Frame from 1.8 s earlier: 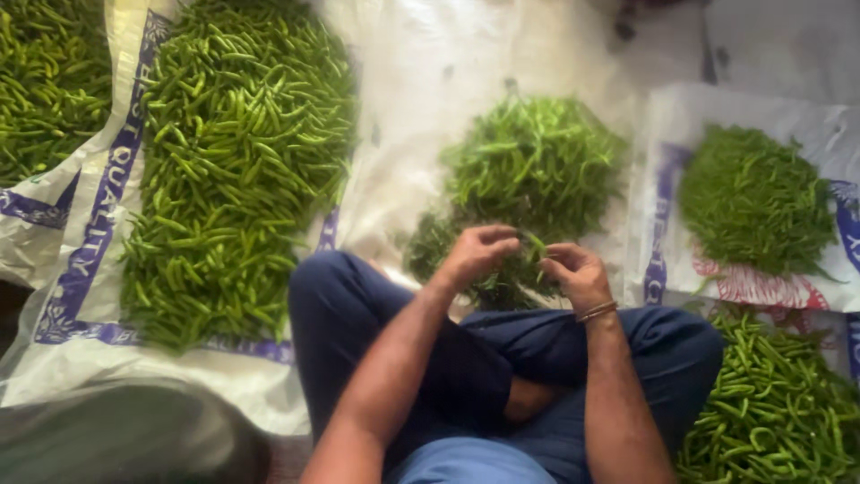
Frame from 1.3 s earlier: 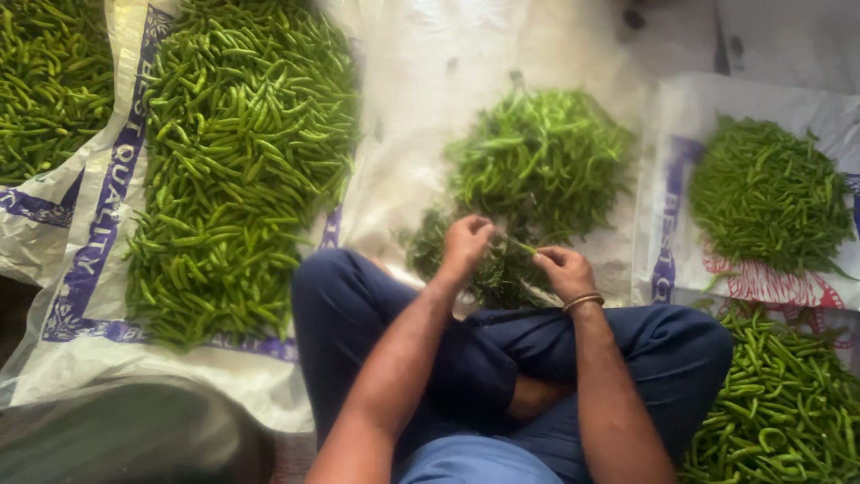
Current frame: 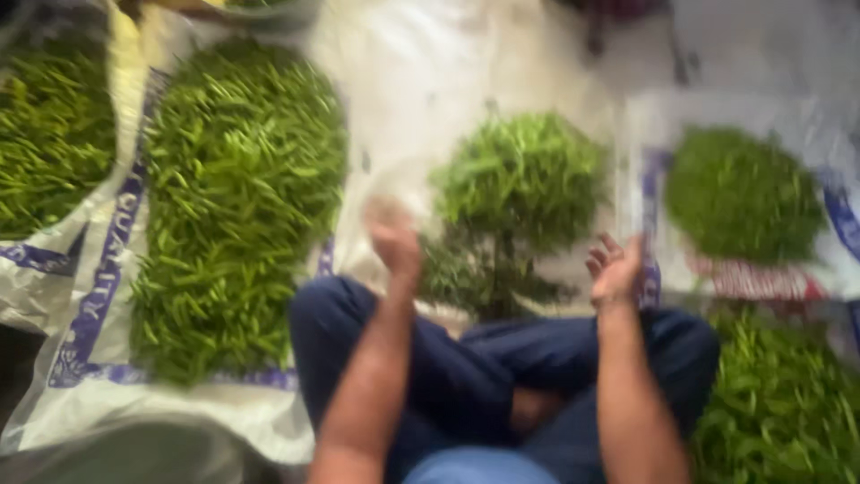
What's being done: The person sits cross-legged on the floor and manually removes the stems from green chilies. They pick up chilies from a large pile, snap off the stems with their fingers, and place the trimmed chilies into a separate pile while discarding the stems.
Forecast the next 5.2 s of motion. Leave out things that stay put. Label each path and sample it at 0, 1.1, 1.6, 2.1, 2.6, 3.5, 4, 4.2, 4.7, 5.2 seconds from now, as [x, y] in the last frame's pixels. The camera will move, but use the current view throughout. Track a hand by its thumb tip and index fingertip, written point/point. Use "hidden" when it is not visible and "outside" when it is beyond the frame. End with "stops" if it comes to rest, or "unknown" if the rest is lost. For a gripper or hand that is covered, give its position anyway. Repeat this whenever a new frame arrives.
left hand: [409, 213]/[414, 216] [481, 254]/[480, 251] [491, 273]/[496, 262] [397, 202]/[394, 201] [454, 227]/[451, 226] [487, 250]/[487, 245] [504, 263]/[505, 251] [500, 252]/[499, 244] [469, 202]/[466, 202] [492, 228]/[485, 224]
right hand: [569, 231]/[565, 237] [515, 257]/[516, 258] [512, 264]/[509, 260] [539, 235]/[541, 234] [496, 241]/[507, 235] [522, 255]/[523, 254] [520, 254]/[519, 247] [516, 253]/[514, 248] [552, 237]/[560, 225] [539, 249]/[536, 244]

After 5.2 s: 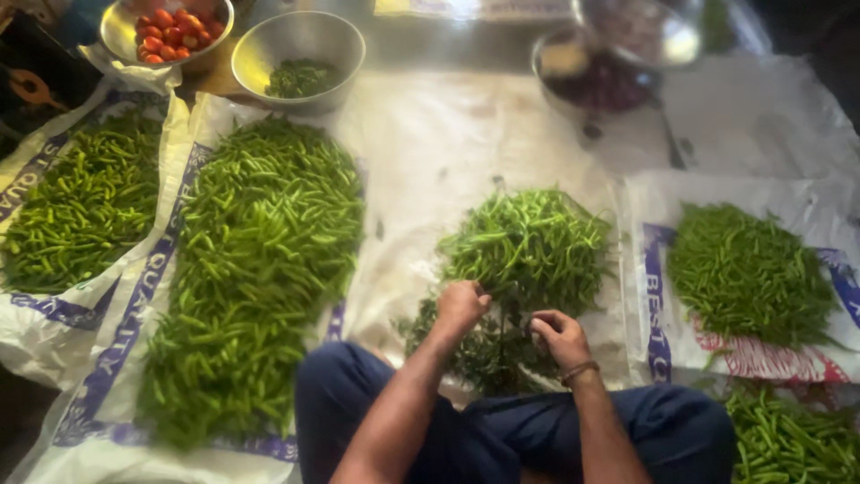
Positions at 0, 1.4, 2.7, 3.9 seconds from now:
left hand: [488, 300]/[482, 297] [488, 332]/[486, 333] [470, 255]/[462, 257] [487, 317]/[485, 313]

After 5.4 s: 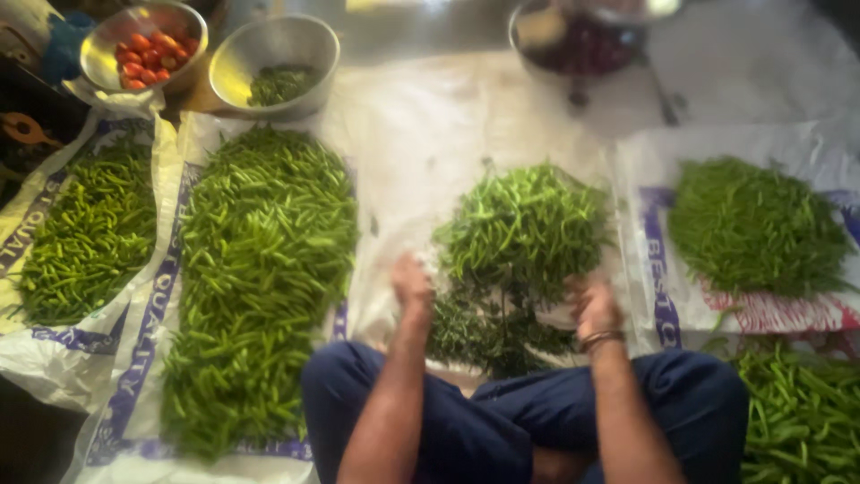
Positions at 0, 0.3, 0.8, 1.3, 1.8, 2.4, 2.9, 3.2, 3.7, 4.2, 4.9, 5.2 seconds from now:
green chili: hidden hidden hidden hidden [546, 314] [561, 325] hidden hidden hidden hidden hidden hidden
green chili: hidden hidden hidden hidden hidden hidden hidden [551, 276] [529, 306] [512, 315] hidden hidden
left hand: [420, 254]/[422, 253] [467, 218]/[464, 213] [478, 228]/[468, 213] [472, 273]/[464, 277] [517, 315]/[520, 312] [515, 353]/[521, 356] [479, 341]/[477, 330] [474, 322]/[471, 315] [499, 301]/[498, 294] [509, 326]/[505, 310] [436, 262]/[433, 269] [496, 244]/[488, 253]
right hand: [588, 275]/[580, 280] [548, 294]/[550, 282] [523, 301]/[526, 286] [529, 306]/[533, 283] [530, 313]/[527, 310] [593, 338]/[588, 328] [544, 249]/[556, 252] [557, 290]/[562, 294] [544, 306]/[546, 301] [533, 315]/[534, 309] [597, 281]/[601, 277] [564, 293]/[564, 287]

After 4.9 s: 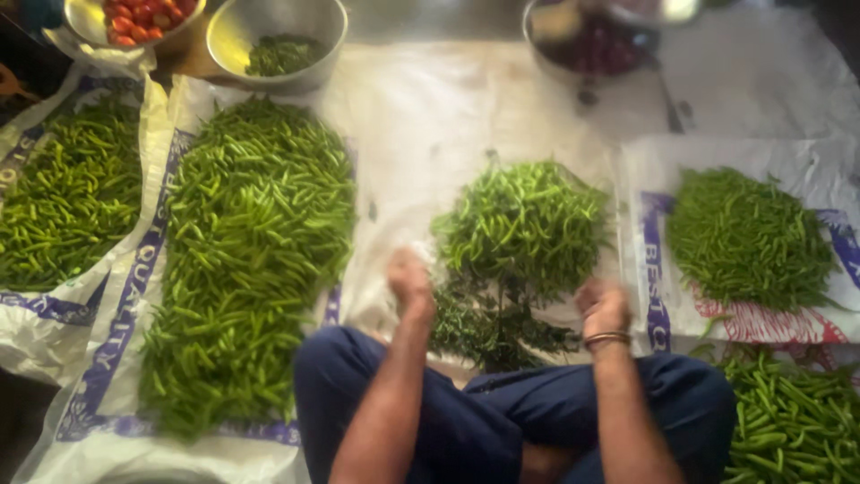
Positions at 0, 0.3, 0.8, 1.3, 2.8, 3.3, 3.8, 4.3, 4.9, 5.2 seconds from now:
green chili: hidden hidden hidden [548, 296] [508, 300] hidden hidden hidden hidden hidden
left hand: [428, 249]/[425, 256] [489, 236]/[481, 244] [463, 269]/[464, 270] [478, 293]/[480, 292] [496, 305]/[496, 299] [452, 260]/[452, 250] [469, 272]/[473, 260] [500, 314]/[497, 311] [466, 306]/[463, 308] [468, 306]/[465, 302]
right hand: [587, 282]/[590, 278] [553, 291]/[553, 285] [528, 304]/[523, 298] [532, 298]/[530, 297] [516, 303]/[516, 302] [533, 308]/[528, 306] [594, 292]/[589, 283] [522, 313]/[520, 315] [552, 262]/[554, 263] [547, 257]/[550, 256]

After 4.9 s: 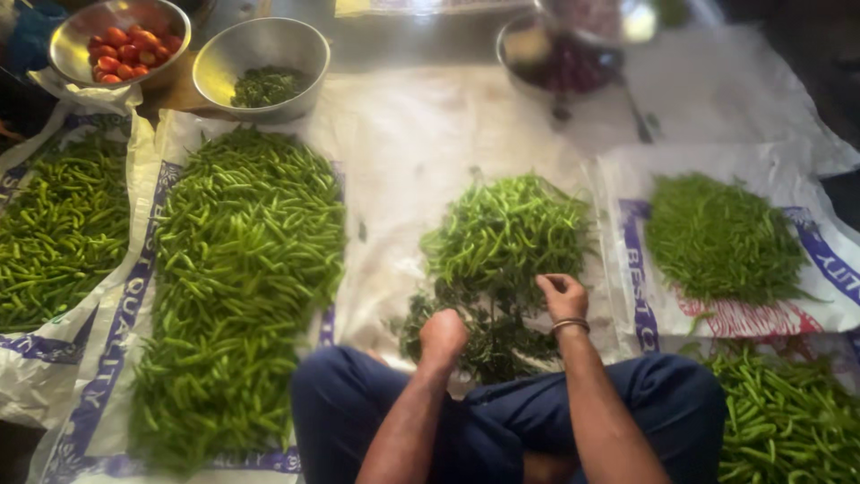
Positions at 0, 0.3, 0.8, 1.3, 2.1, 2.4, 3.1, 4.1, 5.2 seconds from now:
green chili: hidden [527, 275] [518, 311] [521, 307] [499, 316] [498, 310] hidden hidden hidden
left hand: [458, 325]/[456, 327] [459, 325]/[457, 321] [489, 317]/[488, 322] [478, 306]/[473, 299] [491, 320]/[492, 312] [488, 313]/[487, 306] [492, 263]/[485, 262] [494, 323]/[489, 319] [472, 300]/[471, 298]
right hand: [539, 277]/[542, 277] [534, 271]/[538, 271] [541, 296]/[540, 295] [522, 305]/[521, 305] [511, 314]/[508, 314] [509, 311]/[507, 310] [534, 310]/[531, 306] [517, 308]/[513, 308] [529, 328]/[523, 314]

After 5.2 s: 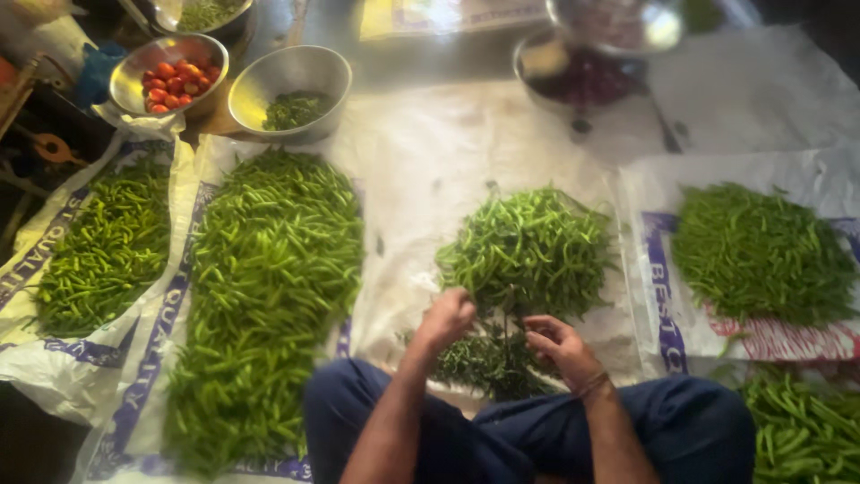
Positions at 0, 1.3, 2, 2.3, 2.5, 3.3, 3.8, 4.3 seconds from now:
green chili: hidden [492, 319] [511, 323] [519, 330] [500, 325] hidden hidden hidden
left hand: [473, 307]/[472, 306] [485, 318]/[486, 319] [484, 317]/[483, 312] [483, 330]/[475, 327] [493, 334]/[492, 327] [429, 266]/[424, 265] [451, 275]/[451, 276] [472, 347]/[463, 348]
right hand: [530, 335]/[525, 321] [506, 341]/[503, 323] [525, 325]/[527, 317] [531, 328]/[532, 322] [521, 330]/[520, 322] [578, 297]/[573, 293] [524, 316]/[519, 315] [503, 340]/[502, 338]

